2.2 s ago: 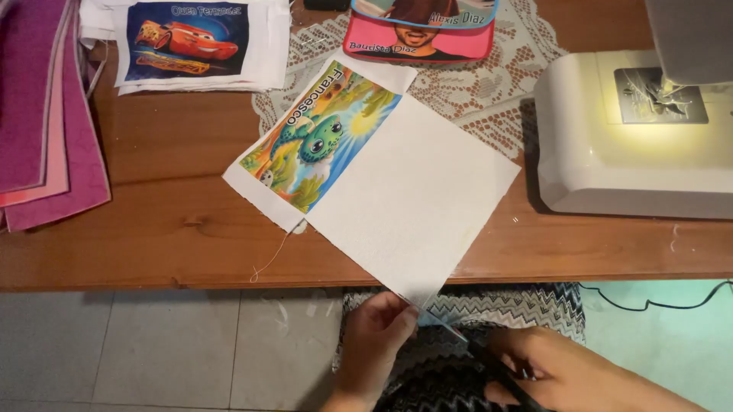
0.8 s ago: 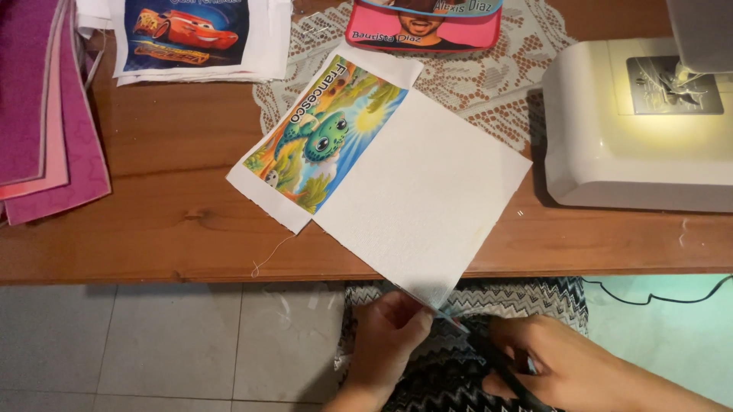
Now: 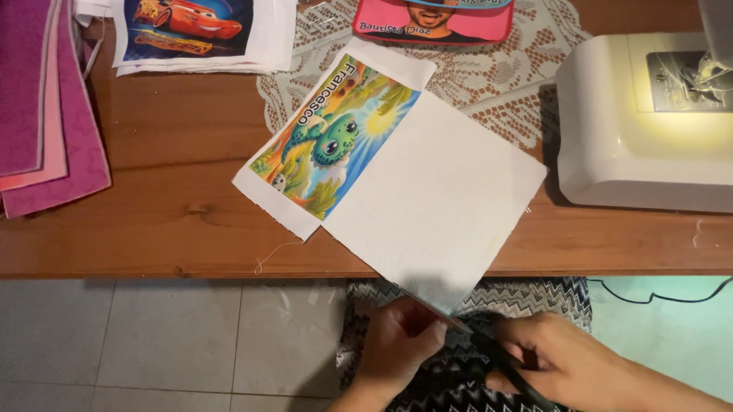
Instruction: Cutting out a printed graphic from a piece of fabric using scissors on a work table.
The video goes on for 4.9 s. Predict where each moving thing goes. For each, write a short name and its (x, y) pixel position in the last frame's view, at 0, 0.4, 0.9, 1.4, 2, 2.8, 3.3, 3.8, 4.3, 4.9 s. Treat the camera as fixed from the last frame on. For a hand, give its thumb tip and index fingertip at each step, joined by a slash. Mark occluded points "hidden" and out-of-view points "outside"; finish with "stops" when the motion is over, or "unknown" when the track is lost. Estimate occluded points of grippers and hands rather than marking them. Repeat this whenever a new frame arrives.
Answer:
white fabric with dinosaur print: (392, 175) (397, 179) (397, 179) (402, 186) (407, 193) (409, 195) (414, 199) (414, 199) (413, 200) (412, 206)
black-handled scissors: (481, 341) (477, 340) (474, 336) (469, 338) (457, 336) (450, 334) (446, 334) (447, 335) (439, 332) (431, 330)
left hand: (443, 325)/(449, 324) (445, 336)/(454, 327) (417, 311)/(410, 322) (427, 325)/(430, 324) (431, 336)/(437, 331) (405, 315)/(408, 315) (408, 324)/(410, 321) (384, 311)/(385, 319) (389, 312)/(391, 316) (393, 317)/(393, 324)
right hand: (486, 383)/(531, 365) (483, 377)/(525, 363) (476, 377)/(511, 364) (471, 380)/(510, 363) (462, 375)/(502, 356) (452, 373)/(491, 357) (449, 370)/(490, 355) (452, 373)/(490, 357) (445, 368)/(483, 353) (438, 367)/(477, 350)

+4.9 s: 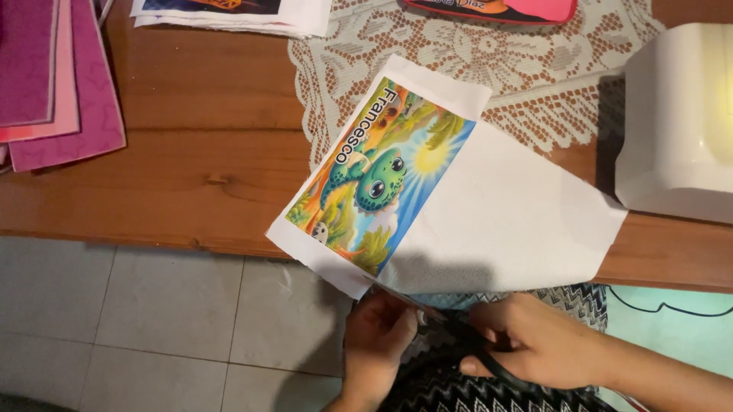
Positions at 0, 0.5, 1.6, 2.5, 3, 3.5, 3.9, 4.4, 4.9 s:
white fabric with dinosaur print: (443, 195) (446, 201) (450, 208) (451, 210) (452, 210) (457, 212) (459, 214) (460, 214) (466, 217)
black-handled scissors: (454, 326) (450, 329) (434, 320) (434, 322) (438, 320) (429, 316) (434, 323) (426, 323) (421, 319)
left hand: (413, 309)/(413, 315) (386, 305)/(386, 303) (384, 303)/(383, 310) (381, 298)/(381, 279) (377, 304)/(375, 294) (384, 306)/(397, 317) (364, 299)/(361, 278) (367, 298)/(364, 275) (376, 308)/(386, 310)
right hand: (460, 365)/(500, 350) (458, 364)/(495, 352) (448, 369)/(481, 348) (442, 370)/(467, 339) (445, 369)/(494, 350) (437, 367)/(486, 347) (441, 372)/(488, 352) (435, 374)/(474, 345) (432, 371)/(476, 348)

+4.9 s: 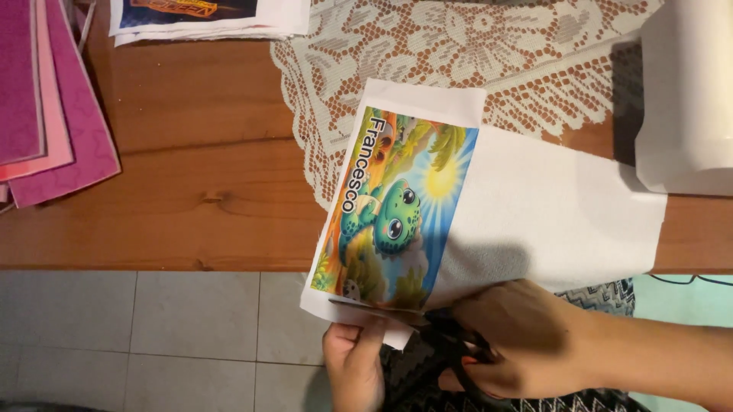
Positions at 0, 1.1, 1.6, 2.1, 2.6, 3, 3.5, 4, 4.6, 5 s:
white fabric with dinosaur print: (472, 211) (474, 211) (477, 212) (478, 212) (479, 212) (482, 214) (483, 214) (487, 214) stops
left hand: (386, 314)/(396, 315) (364, 317)/(360, 289) (354, 312)/(354, 291) (356, 309)/(356, 294) (361, 314)/(360, 288) (343, 308)/(349, 299) (344, 310)/(351, 289) (354, 315)/(361, 313) (367, 314)/(375, 315) (357, 309)/(361, 305)
right hand: (447, 380)/(492, 353) (438, 374)/(479, 349) (435, 370)/(449, 334) (439, 371)/(448, 332) (448, 362)/(465, 338) (437, 381)/(476, 351) (438, 381)/(472, 350) (441, 372)/(470, 343) (444, 371)/(464, 339) (440, 379)/(492, 354)

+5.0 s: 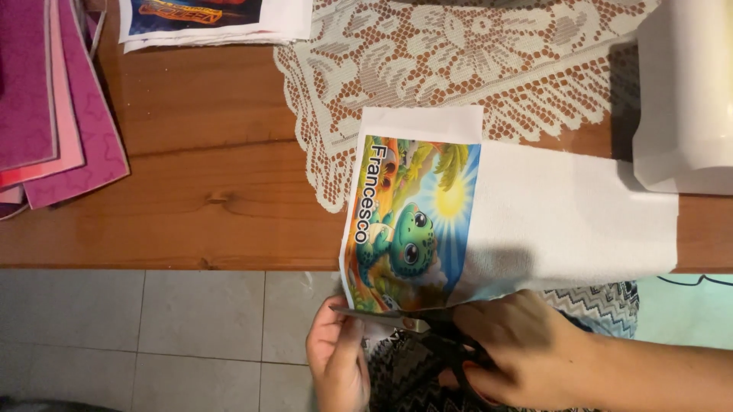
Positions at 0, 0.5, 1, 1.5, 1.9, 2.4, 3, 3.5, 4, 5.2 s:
white fabric with dinosaur print: (490, 216) (491, 218) (492, 219) (493, 220) (493, 219) (494, 220) (493, 222) (447, 168) (438, 147) (443, 151)
black-handled scissors: (433, 328) (432, 328) (433, 329) (434, 329) (434, 329) (425, 329) (467, 223) (396, 146) (497, 314) (469, 328)
left hand: (358, 310)/(362, 306) (367, 313)/(364, 301) (371, 315)/(367, 297) (378, 318)/(378, 306) (381, 320)/(383, 301) (393, 326)/(398, 318) (362, 285)/(373, 294) (379, 285)/(402, 291) (394, 290)/(407, 293) (398, 296)/(402, 290)
right hand: (438, 379)/(491, 354) (439, 384)/(485, 351) (437, 384)/(461, 329) (439, 377)/(477, 344) (444, 375)/(469, 341) (440, 368)/(466, 345) (502, 261)/(516, 209) (440, 161)/(424, 121) (520, 397)/(562, 352) (469, 378)/(502, 350)

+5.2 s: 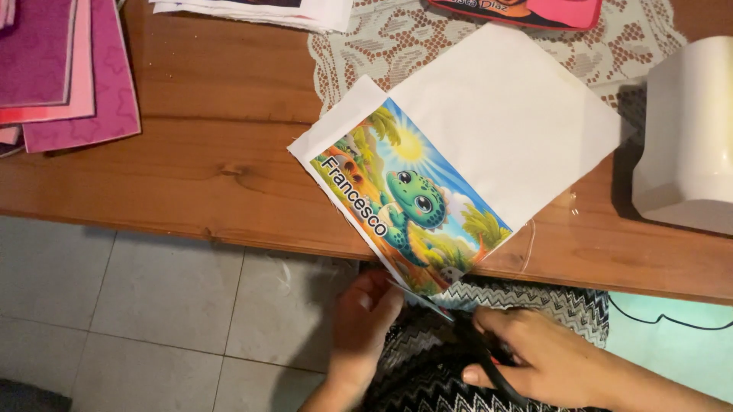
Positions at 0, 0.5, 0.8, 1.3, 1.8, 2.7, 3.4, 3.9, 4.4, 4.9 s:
white fabric with dinosaur print: (458, 158) (459, 160) (458, 162) (465, 164) (465, 163) (462, 175) (462, 179) stops
black-handled scissors: (464, 327) (459, 328) (466, 336) (474, 338) (474, 334) (466, 335) (458, 333) (453, 330) (453, 331) (447, 329)
left hand: (396, 291)/(400, 286) (406, 295)/(404, 304) (407, 301)/(406, 308) (427, 308)/(425, 318) (431, 312)/(428, 321) (409, 303)/(416, 299) (415, 308)/(415, 305) (421, 315)/(423, 308) (419, 313)/(422, 299) (422, 324)/(427, 312)
right hand: (462, 374)/(493, 352) (459, 372)/(492, 355) (464, 376)/(500, 362) (475, 382)/(510, 367) (476, 375)/(522, 366) (471, 376)/(509, 368) (464, 377)/(506, 360) (457, 379)/(501, 359) (458, 373)/(505, 363) (456, 369)/(493, 358)

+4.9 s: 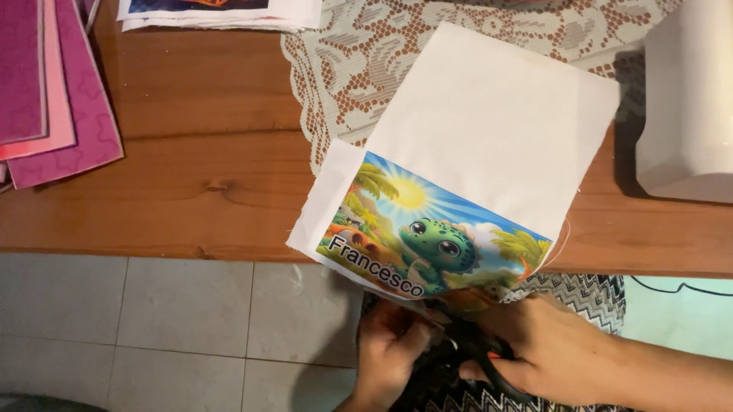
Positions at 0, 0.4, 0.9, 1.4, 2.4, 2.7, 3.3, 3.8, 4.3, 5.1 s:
white fabric with dinosaur print: (458, 175) (457, 180) (456, 178) (456, 179) (459, 181) (462, 182) (465, 185) (466, 187) (467, 185) (473, 188)
black-handled scissors: (451, 327) (446, 327) (446, 323) (445, 322) (438, 322) (432, 321) stops
left hand: (426, 323)/(430, 311) (433, 330)/(433, 324) (414, 320)/(418, 299) (378, 302)/(381, 278) (383, 302)/(389, 297) (389, 308)/(396, 297) (397, 310)/(401, 294) (362, 304)/(365, 275) (361, 300)/(357, 268) (374, 300)/(374, 284)
right hand: (463, 369)/(501, 353) (461, 373)/(489, 342) (458, 368)/(490, 348) (456, 365)/(484, 336) (449, 365)/(466, 331) (451, 371)/(479, 340) (445, 377)/(482, 347) (443, 365)/(470, 340) (446, 368)/(478, 339) (439, 373)/(461, 337)

